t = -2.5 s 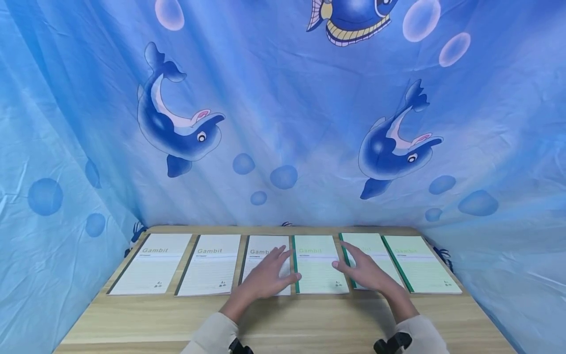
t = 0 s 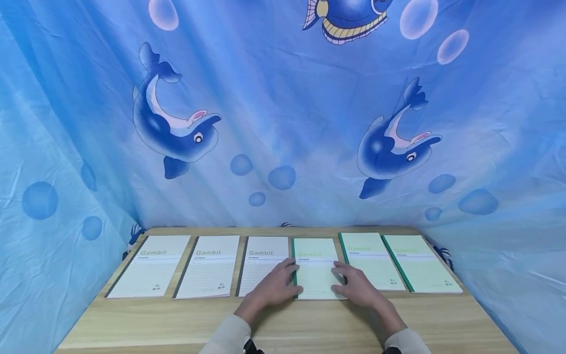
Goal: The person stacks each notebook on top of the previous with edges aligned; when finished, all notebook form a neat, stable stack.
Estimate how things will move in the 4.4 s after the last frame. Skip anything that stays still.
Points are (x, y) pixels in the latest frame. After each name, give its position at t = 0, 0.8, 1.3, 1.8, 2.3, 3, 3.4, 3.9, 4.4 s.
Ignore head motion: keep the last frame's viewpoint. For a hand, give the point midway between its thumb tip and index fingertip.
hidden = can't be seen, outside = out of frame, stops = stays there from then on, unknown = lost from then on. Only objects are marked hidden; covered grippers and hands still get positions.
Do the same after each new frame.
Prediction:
light green notebook: (317, 267) (318, 272) (318, 277) stops
left hand: (296, 280) (297, 284) (297, 288) (299, 296) (286, 283) (286, 298) (284, 297) (290, 298) (292, 295)
right hand: (327, 282) (326, 280) (327, 286) (329, 294) (340, 295) (346, 301) stops

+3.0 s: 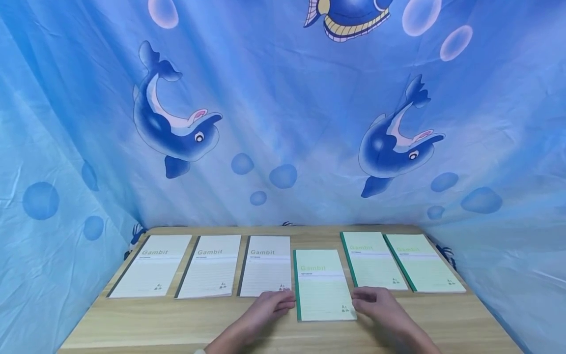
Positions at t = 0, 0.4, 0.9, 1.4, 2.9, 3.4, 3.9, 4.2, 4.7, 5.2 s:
light green notebook: (322, 283) (321, 283) (323, 283) (322, 280) (275, 258) (270, 262) stops
left hand: (288, 297) (285, 297) (292, 298) (294, 294) (243, 272) (237, 274) (239, 274) (238, 276) (236, 282) (236, 281)
right hand: (349, 301) (347, 299) (348, 300) (346, 301) (295, 274) (287, 277) (284, 281) (284, 281) (282, 286) (283, 287)

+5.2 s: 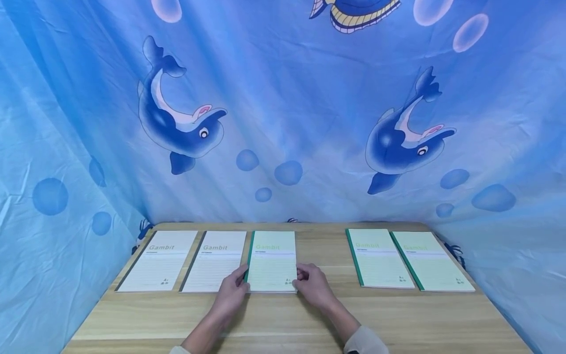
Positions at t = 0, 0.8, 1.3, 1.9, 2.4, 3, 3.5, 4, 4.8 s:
left hand: (241, 277) (240, 280) (240, 280) (245, 275) (299, 263) (345, 260) (355, 263) (351, 263) (349, 257)
right hand: (288, 284) (288, 280) (288, 280) (303, 279) (359, 269) (403, 265) (403, 266) (400, 267) (394, 268)

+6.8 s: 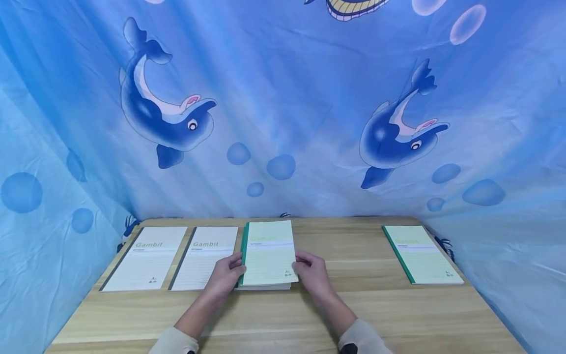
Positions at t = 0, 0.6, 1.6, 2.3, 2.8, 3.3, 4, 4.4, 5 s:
left hand: (236, 262) (232, 263) (232, 266) (232, 265) (232, 265) (242, 255) (328, 258) (356, 260) (397, 269)
right hand: (289, 261) (283, 265) (282, 267) (281, 268) (282, 268) (322, 264) (434, 259) (459, 266) (460, 272)

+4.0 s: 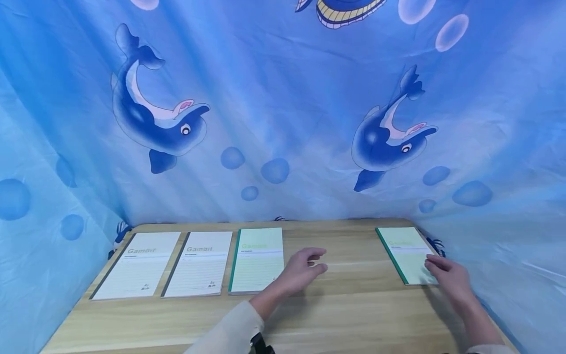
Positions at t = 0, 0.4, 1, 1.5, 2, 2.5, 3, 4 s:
light green notebook: (412, 254) (412, 254) (412, 254) (412, 254) (409, 256) (404, 254) (398, 249) (369, 235)
left hand: (322, 261) (349, 263) (390, 270) (400, 274) unknown
right hand: (426, 260) (450, 266) (451, 272) (448, 272) (445, 275) (433, 275) (424, 271) (393, 259)

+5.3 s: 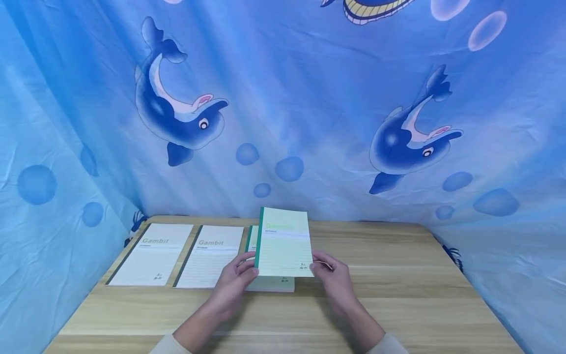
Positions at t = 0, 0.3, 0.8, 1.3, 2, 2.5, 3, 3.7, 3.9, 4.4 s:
light green notebook: (285, 242) (274, 247) (269, 252) stops
left hand: (250, 263) (241, 268) (238, 272) (236, 276) (235, 279) (236, 279) (235, 279) (211, 264) (200, 263) (188, 258)
right hand: (307, 260) (297, 263) (292, 268) (290, 271) (289, 274) (289, 275) (289, 275) (285, 259) (265, 261) (225, 260)

